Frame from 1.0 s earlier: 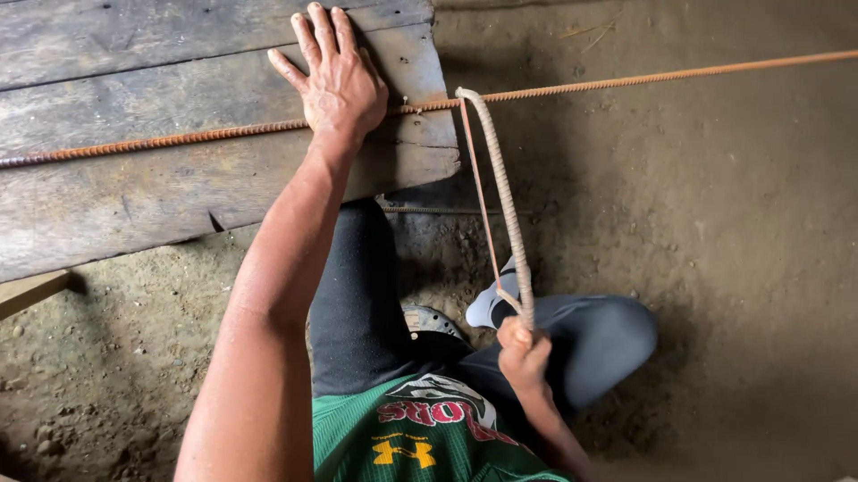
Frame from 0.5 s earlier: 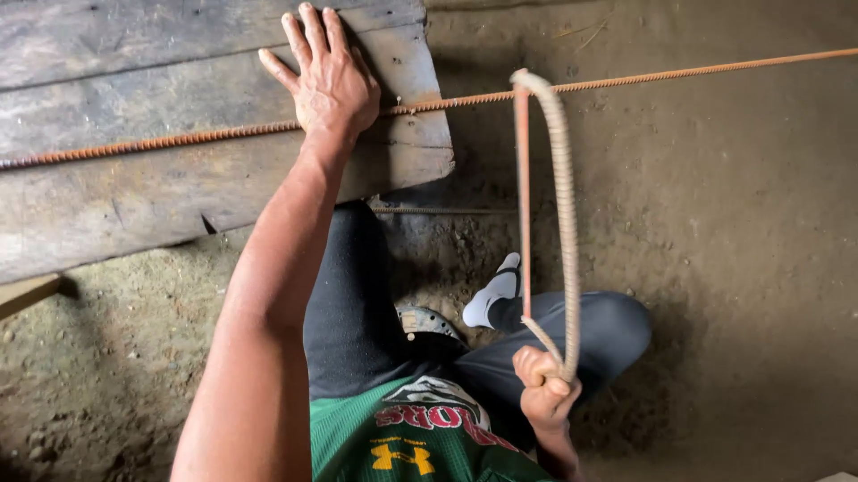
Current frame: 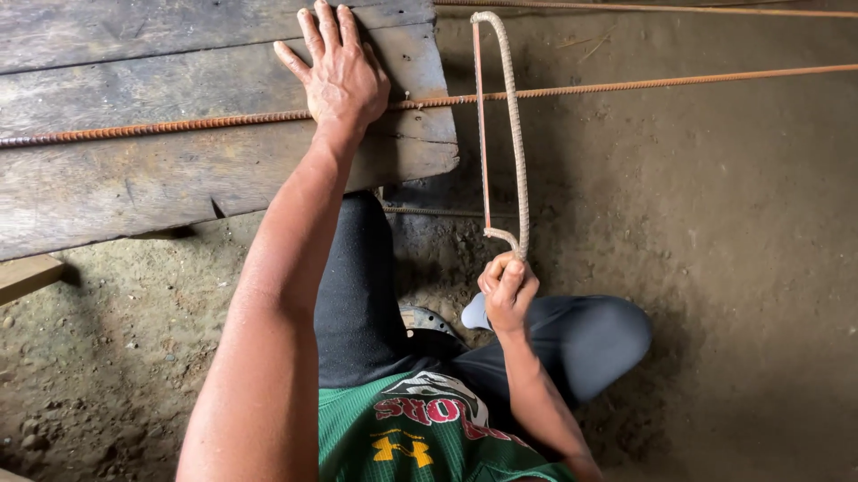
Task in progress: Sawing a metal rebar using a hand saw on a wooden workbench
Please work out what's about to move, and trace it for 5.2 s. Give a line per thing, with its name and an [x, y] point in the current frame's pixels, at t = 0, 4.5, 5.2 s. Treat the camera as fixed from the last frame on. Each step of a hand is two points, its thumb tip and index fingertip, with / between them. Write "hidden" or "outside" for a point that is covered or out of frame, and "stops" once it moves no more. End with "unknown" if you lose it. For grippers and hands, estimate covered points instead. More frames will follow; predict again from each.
hacksaw with bent rebar frame: [501, 150] [498, 208] [495, 173]
right hand: [513, 259]/[500, 284] [514, 318]/[511, 319] [496, 281]/[503, 278]

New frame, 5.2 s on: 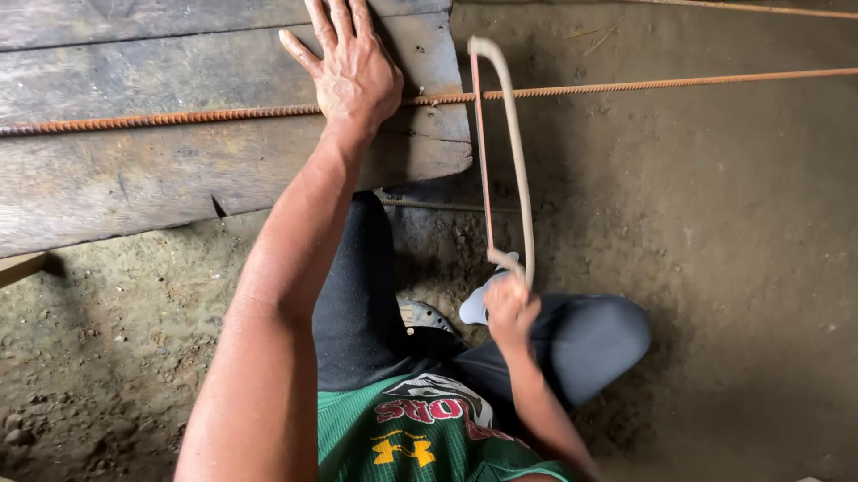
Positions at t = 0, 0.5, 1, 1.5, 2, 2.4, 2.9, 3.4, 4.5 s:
hacksaw with bent rebar frame: [504, 174] [502, 201] [495, 99] [498, 62] [502, 79] [516, 163] [501, 78] [491, 51] [503, 75]
left hand: [373, 60]/outside [371, 58]/outside [369, 59]/outside [366, 52]/outside [367, 56]/outside [366, 57]/[353, 4] [364, 58]/outside [367, 51]/outside [386, 50]/outside
right hand: [502, 284]/[509, 281] [497, 307]/[504, 301] [518, 220]/[505, 200] [519, 165]/[503, 161] [532, 202]/[510, 195] [547, 281]/[535, 287] [535, 189]/[514, 203] [518, 130]/[505, 163] [526, 155]/[498, 164]

